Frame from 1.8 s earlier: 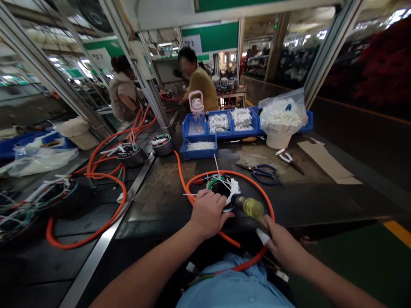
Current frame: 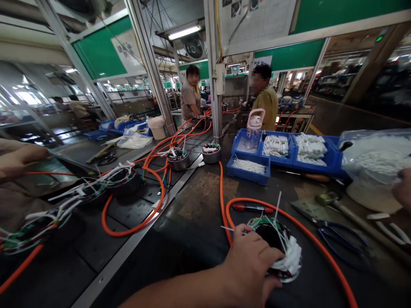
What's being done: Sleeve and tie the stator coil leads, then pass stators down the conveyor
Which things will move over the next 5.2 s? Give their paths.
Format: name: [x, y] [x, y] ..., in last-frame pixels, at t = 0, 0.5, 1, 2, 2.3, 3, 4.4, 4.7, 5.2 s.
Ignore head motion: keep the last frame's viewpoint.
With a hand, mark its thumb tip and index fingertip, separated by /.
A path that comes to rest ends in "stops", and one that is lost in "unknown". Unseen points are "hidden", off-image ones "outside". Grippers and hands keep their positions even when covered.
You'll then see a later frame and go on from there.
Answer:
stator with orange cable: [272, 250] [272, 250] [274, 247] [278, 248] [275, 247] [273, 242] [265, 253] stops
blue-handled scissors: [331, 231] [331, 231] [331, 231] [331, 231] [331, 231] [331, 231] [332, 235] [332, 231] [341, 237]
left hand: [284, 290]/[285, 261] [283, 289]/[286, 261] [282, 287]/[284, 259] [276, 265]/[284, 234] [278, 268]/[294, 271] [275, 268]/[289, 261] [262, 280]/[268, 258] [255, 274]/[267, 256] [259, 275]/[263, 262]

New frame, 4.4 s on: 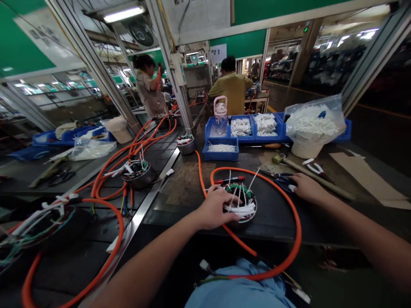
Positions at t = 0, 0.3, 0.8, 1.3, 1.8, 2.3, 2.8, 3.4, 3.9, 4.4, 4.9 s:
blue-handled scissors: [283, 181] [283, 178] [287, 180] [296, 190] [292, 221] [283, 217] [275, 206] [254, 193] [262, 193] [257, 195] [264, 214]
left hand: [238, 220]/[241, 204] [233, 217]/[239, 203] [236, 217]/[237, 208] [238, 219]/[237, 206] [248, 196]/[247, 195] [242, 191]/[242, 189] [251, 181]/[252, 183] [231, 177]/[234, 178] [206, 163]/[209, 161] [220, 175]/[222, 177] [239, 197]/[241, 200]
right hand: [295, 185]/[286, 177] [291, 183]/[286, 171] [299, 190]/[291, 172] [308, 200]/[298, 181] [299, 220]/[282, 213] [290, 214]/[278, 209] [280, 205]/[272, 198] [256, 188]/[252, 187] [264, 190]/[256, 186] [260, 191]/[254, 190] [269, 212]/[262, 210]

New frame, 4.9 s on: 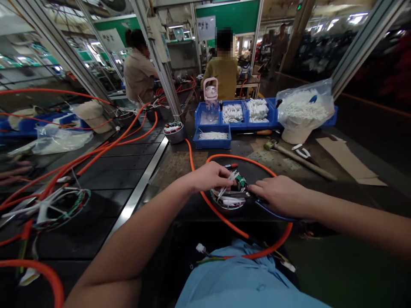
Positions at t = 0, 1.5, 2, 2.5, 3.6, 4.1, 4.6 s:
stator with orange cable: [229, 193] [230, 192] [227, 199] [231, 196] [153, 198] [159, 206] [197, 192]
blue-handled scissors: [257, 200] [298, 171] stops
left hand: [234, 186]/[236, 189] [251, 211]/[244, 194] [276, 295]/[280, 250] [236, 190]/[235, 182] [78, 218]/[134, 180] [92, 220]/[131, 218] [161, 188]/[187, 193]

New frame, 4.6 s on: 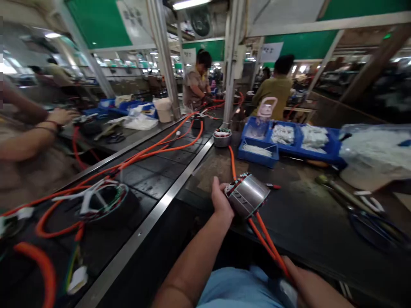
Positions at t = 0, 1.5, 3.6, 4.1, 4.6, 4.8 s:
stator with orange cable: [247, 195] [270, 190] [270, 194] [263, 186] [221, 163] [218, 152]
red marker pen: [273, 187] [303, 230] [276, 173] stops
left hand: [221, 179]/[237, 193] [286, 239]/[271, 224] [283, 220]/[266, 200] [274, 210]/[265, 195] [229, 172]/[222, 165] [224, 161]/[219, 154]

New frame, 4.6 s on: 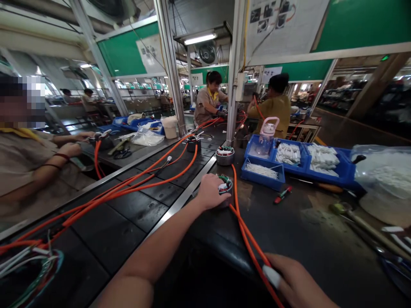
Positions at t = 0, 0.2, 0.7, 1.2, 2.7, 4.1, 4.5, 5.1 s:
stator with orange cable: [222, 187] [219, 173] [215, 167] stops
stator with orange cable: [32, 278] [32, 278] [32, 278] [32, 278] [32, 278] [178, 176] [227, 225] [302, 229]
left hand: [230, 197]/[223, 189] [225, 183]/[221, 175] [181, 178]/[174, 163] [189, 169]/[187, 167] outside/[214, 305] [191, 178]/[186, 175] [249, 223]/[244, 214] [317, 268]/[314, 242]
right hand: [270, 278]/[262, 279] [236, 229]/[234, 233] [240, 214]/[234, 209] [241, 217]/[233, 209] unknown

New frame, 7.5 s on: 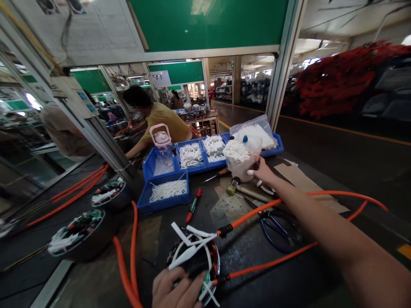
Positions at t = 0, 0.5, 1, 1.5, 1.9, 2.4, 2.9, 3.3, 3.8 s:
stator with orange cable: hidden [194, 266] [196, 273] [194, 283] [196, 286] [198, 283] [197, 281] [193, 290] [194, 287]
clear plastic bag of white ties: [255, 135] [255, 137] [255, 139] [257, 150] stops
white cable tie: hidden hidden hidden [238, 266] outside outside outside outside hidden

